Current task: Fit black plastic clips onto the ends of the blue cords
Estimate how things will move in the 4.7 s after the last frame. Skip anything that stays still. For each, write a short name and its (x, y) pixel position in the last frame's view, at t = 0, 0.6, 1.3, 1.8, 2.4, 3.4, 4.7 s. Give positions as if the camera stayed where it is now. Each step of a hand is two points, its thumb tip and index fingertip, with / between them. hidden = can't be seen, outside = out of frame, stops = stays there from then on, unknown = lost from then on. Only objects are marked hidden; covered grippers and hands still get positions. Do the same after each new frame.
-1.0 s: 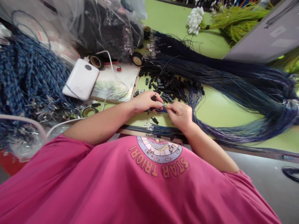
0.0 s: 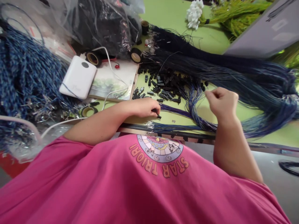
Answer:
handful of black plastic clips: (154, 111) (153, 98) (151, 94) (153, 98) (150, 96) (152, 95) (156, 102)
blue cord with black clip: hidden (166, 115) (167, 104) (164, 105) (166, 103) (167, 105) (166, 108)
left hand: (155, 117)/(159, 117) (158, 107)/(160, 103) (159, 103)/(161, 99) (161, 106)/(162, 103) (158, 105)/(159, 101) (160, 105)/(161, 99) (163, 110)/(164, 107)
right hand: (203, 93)/(202, 98) (169, 120)/(168, 119) (171, 106)/(168, 109) (167, 107)/(166, 110) (174, 106)/(170, 107) (171, 105)/(169, 109) (167, 108)/(167, 113)

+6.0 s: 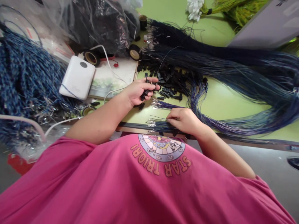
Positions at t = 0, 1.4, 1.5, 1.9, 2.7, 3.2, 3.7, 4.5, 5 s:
handful of black plastic clips: (145, 93) (151, 89) (151, 89) (154, 95) (154, 94) (152, 93) (153, 93) (153, 92) (155, 96)
blue cord with black clip: (164, 119) (169, 98) (169, 98) (166, 102) (166, 101) (169, 103) (171, 99) (171, 100) (168, 101)
left hand: (155, 89)/(157, 81) (161, 95)/(162, 92) (161, 96)/(162, 92) (164, 103)/(163, 100) (164, 101)/(162, 98) (160, 103)/(161, 100) (163, 102)/(164, 98) (162, 100)/(163, 97) (166, 104)/(165, 101)
right hand: (170, 119)/(168, 122) (172, 101)/(169, 104) (173, 100)/(169, 103) (168, 103)/(166, 107) (170, 102)/(169, 106) (179, 104)/(174, 105) (178, 100)/(173, 99) (178, 103)/(174, 104) (172, 104)/(169, 108)

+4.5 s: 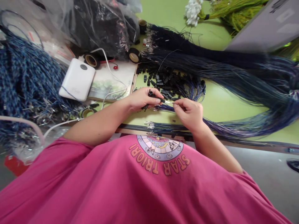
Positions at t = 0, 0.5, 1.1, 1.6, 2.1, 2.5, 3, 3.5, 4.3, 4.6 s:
handful of black plastic clips: (151, 94) (153, 98) (149, 99) (147, 99) (147, 101) (147, 101) (153, 94) (153, 96) (152, 98) (153, 101)
blue cord with black clip: (169, 102) (166, 103) (204, 95) hidden hidden hidden hidden hidden hidden hidden
blue cord with black clip: hidden hidden hidden hidden (160, 119) (160, 118) (164, 111) (169, 104) (170, 106) (167, 107)
left hand: (160, 102)/(161, 99) (164, 106)/(163, 103) (159, 89)/(161, 92) (161, 95)/(157, 93) (164, 94)/(160, 96) (161, 97)/(160, 97) (162, 102)/(159, 98) (161, 102)/(165, 99) (161, 106)/(162, 102) (161, 109)/(163, 105)
right hand: (176, 105)/(172, 106) (170, 105)/(167, 109) (208, 96)/(211, 104) (165, 124)/(165, 126) (166, 121)/(163, 121) (166, 119)/(167, 123) (166, 114)/(167, 117) (172, 105)/(170, 106) (173, 106)/(171, 110) (171, 109)/(169, 112)

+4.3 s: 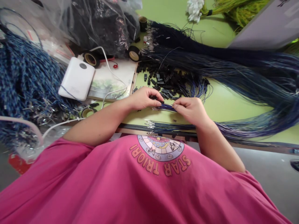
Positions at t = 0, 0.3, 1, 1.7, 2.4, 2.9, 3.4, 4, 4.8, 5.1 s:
handful of black plastic clips: (152, 98) (153, 100) (151, 99) (151, 98) (153, 97) (154, 100) (148, 100) (147, 105) (149, 105) (151, 103)
blue cord with black clip: (170, 105) (168, 107) (166, 106) (169, 103) (169, 102) (166, 106) (213, 89) hidden hidden hidden
blue cord with black clip: hidden hidden hidden hidden hidden hidden hidden (159, 123) (164, 104) (166, 104)
left hand: (162, 105)/(162, 102) (162, 108)/(163, 105) (158, 107)/(161, 104) (158, 106)/(161, 103) (161, 105)/(164, 101) (163, 107)/(164, 104) (157, 94)/(161, 92) (161, 98)/(165, 97) (165, 98)/(165, 97) (164, 95)/(164, 98)
right hand: (174, 106)/(171, 109) (172, 108)/(169, 112) (173, 107)/(169, 108) (177, 103)/(173, 102) (175, 103)/(169, 106) (169, 105)/(165, 109) (211, 91)/(210, 98) (164, 123)/(163, 125) (167, 105)/(165, 108) (169, 105)/(166, 108)

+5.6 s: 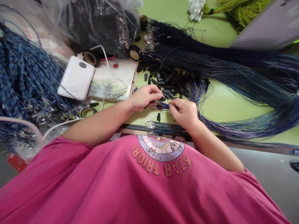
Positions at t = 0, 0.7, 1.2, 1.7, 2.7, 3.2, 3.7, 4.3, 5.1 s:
black plastic clip: (159, 117) (159, 117) (159, 117) (159, 117) (159, 117) (159, 117) (158, 114) (160, 100) (162, 102)
blue cord with black clip: (167, 103) (167, 103) (168, 102) (171, 102) (168, 106) (171, 106) (211, 85) hidden hidden
blue cord: hidden hidden hidden hidden hidden hidden hidden (167, 118) (170, 106)
left hand: (163, 95)/(160, 94) (167, 103)/(162, 99) (159, 108)/(160, 107) (163, 103)/(165, 101) (165, 106)/(165, 105) (164, 100)/(164, 98) (160, 119)/(161, 119) (158, 107)/(161, 98) (160, 105)/(161, 101)
right hand: (172, 104)/(168, 107) (170, 106)/(169, 108) (178, 103)/(175, 106) (175, 103)/(172, 106) (171, 107)/(170, 112) (174, 106)/(175, 110) (208, 89)/(210, 99) (172, 120)/(171, 121) (174, 108)/(170, 110)

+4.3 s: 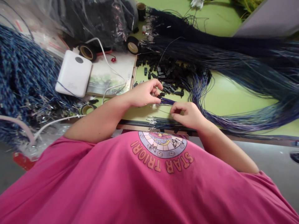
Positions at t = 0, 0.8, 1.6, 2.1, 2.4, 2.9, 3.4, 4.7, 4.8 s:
black plastic clip: (161, 95) (163, 97) (165, 100) (157, 99) (162, 97) (163, 97) (165, 100) (163, 99) (164, 98)
blue cord: (168, 113) (171, 100) (168, 102) (169, 100) (169, 99) (171, 99) stops
left hand: (159, 102)/(161, 92) (161, 100)/(162, 95) (164, 103)/(163, 99) (156, 103)/(159, 100) (160, 101)/(161, 97) (161, 100)/(162, 95) (164, 103)/(164, 100) stops
right hand: (173, 115)/(172, 116) (176, 102)/(171, 105) (170, 103)/(167, 107) (177, 100)/(174, 102) (174, 102)/(171, 101) (176, 101)/(171, 102) (171, 102)/(168, 105) (176, 101)/(174, 106) (176, 101)/(174, 106)

